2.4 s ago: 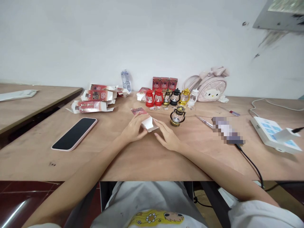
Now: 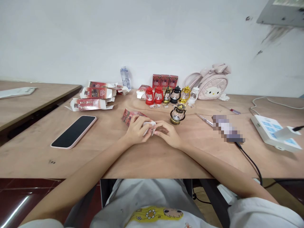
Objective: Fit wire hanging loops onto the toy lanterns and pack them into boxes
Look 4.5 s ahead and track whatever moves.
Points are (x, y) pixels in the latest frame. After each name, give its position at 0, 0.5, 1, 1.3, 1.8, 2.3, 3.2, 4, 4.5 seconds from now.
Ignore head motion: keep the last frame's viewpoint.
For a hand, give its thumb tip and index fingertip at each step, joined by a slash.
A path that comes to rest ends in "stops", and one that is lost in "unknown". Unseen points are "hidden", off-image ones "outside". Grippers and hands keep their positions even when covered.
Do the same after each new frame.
red cardboard lantern box: (137, 120) (137, 120) (137, 120) (135, 120) (150, 120) (152, 119) (150, 120) (152, 119) (150, 121)
bronze toy lantern: (178, 114) (178, 114) (178, 114) (178, 114) (178, 114) (178, 114) (178, 114) (194, 97) (152, 98)
left hand: (150, 129)/(151, 128) (148, 131)/(154, 130) (149, 133)/(154, 130) (151, 134)/(156, 132) (155, 142)/(160, 141) (155, 131)/(148, 113) (155, 127)/(141, 107) stops
right hand: (155, 133)/(154, 129) (153, 134)/(157, 133) (151, 134)/(158, 128) (150, 136)/(155, 124) (159, 122)/(155, 115) (152, 135)/(158, 115) (160, 125)/(159, 114) (182, 98)/(201, 82) (146, 101)/(153, 79)

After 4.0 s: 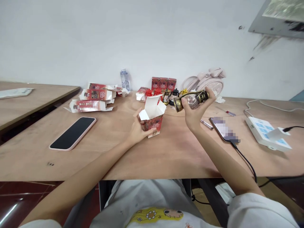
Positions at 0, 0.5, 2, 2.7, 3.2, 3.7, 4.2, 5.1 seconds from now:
red cardboard lantern box: (152, 120) (149, 123) (150, 123) (151, 121) (152, 121) (153, 125) (152, 125) (185, 73)
bronze toy lantern: (191, 100) (152, 101) (151, 105) (154, 112) hidden hidden hidden hidden
left hand: (154, 129)/(141, 109) (153, 127)/(141, 110) (155, 128)/(141, 110) (155, 129)/(141, 108) (153, 130)/(150, 112) (153, 132)/(151, 115) (153, 129)/(142, 108) (149, 129)/(149, 123)
right hand: (181, 100)/(198, 86) (146, 103)/(153, 82) (149, 114)/(143, 96) (153, 115)/(153, 110) (167, 107)/(154, 106) (151, 117)/(145, 96) (149, 122)/(141, 110) (188, 76)/(191, 64)

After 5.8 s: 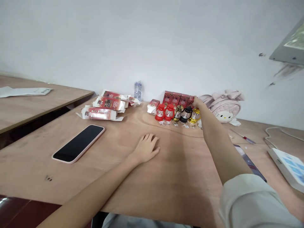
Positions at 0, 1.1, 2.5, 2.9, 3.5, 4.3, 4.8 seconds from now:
white toy lantern: hidden (205, 117) (191, 136) (175, 144) (169, 151) (156, 130) (155, 131)
left hand: (159, 148)/(159, 140) (158, 149)/(159, 140) (159, 149)/(160, 141) (161, 151)/(162, 140) (159, 137)/(164, 140) (149, 126)/(150, 129) (153, 139)/(155, 132)
right hand: (190, 105)/(193, 97) (199, 119)/(207, 114) (184, 138)/(188, 134) (169, 148)/(173, 140) (175, 149)/(171, 140) (176, 153)/(171, 146) (172, 155)/(169, 156)

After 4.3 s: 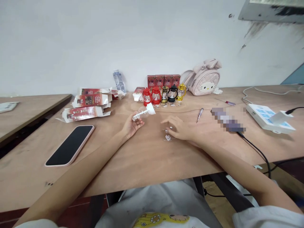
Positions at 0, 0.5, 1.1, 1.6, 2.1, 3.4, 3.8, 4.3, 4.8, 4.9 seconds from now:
white toy lantern: (144, 113) (143, 113) (151, 123) (154, 124) (153, 131) (153, 129) stops
left hand: (138, 112)/(139, 115) (144, 123)/(145, 116) (153, 131)/(145, 120) (154, 130)/(152, 120) (157, 135)/(155, 124) (154, 130)/(153, 125) stops
right hand: (168, 129)/(162, 124) (165, 132)/(164, 134) (168, 123)/(166, 122) (163, 128)/(163, 128) (160, 132)/(159, 133) (165, 127)/(162, 127) (163, 128)/(161, 128) (159, 131)/(159, 131) (157, 131)/(157, 131) (159, 129)/(159, 129)

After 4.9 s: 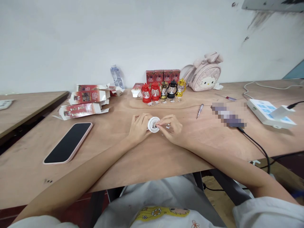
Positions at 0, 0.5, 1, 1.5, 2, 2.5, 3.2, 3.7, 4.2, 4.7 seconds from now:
white toy lantern: (153, 124) (152, 124) (153, 124) (153, 124) (153, 123) (152, 122) (152, 123) (152, 123) (149, 119) (149, 119)
left hand: (155, 125)/(153, 120) (153, 125)/(152, 118) (153, 125)/(152, 119) (155, 125)/(153, 119) (154, 124)/(152, 118) (153, 124)/(151, 118) (154, 124)/(152, 119) (155, 124)/(152, 118) (151, 120)/(148, 116) (150, 120)/(147, 114)
right hand: (159, 125)/(159, 126) (170, 124)/(166, 122) (170, 124)/(165, 123) (158, 124)/(159, 123) (162, 120)/(160, 119) (173, 124)/(167, 122) (158, 121)/(160, 119) (156, 124)/(156, 124) (155, 132)/(145, 126) (170, 116)/(164, 111)

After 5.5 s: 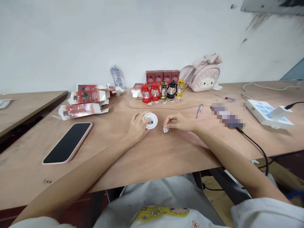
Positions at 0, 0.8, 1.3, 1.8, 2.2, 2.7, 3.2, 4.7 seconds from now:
white toy lantern: (150, 121) (150, 121) (150, 121) (153, 125) stops
small white battery cover: (166, 129) (164, 119) (161, 119) (156, 119) (156, 119) (156, 121) (156, 121) hidden
left hand: (151, 123)/(150, 122) (152, 123)/(151, 121) (153, 123)/(152, 123) (156, 126)/(155, 119) (156, 126)/(155, 119) stops
right hand: (163, 128)/(165, 128) (164, 116)/(164, 116) (162, 118)/(161, 116) (159, 123)/(158, 122) (158, 122)/(157, 123) (156, 124)/(156, 124) (156, 124)/(157, 127) (156, 125)/(160, 125)

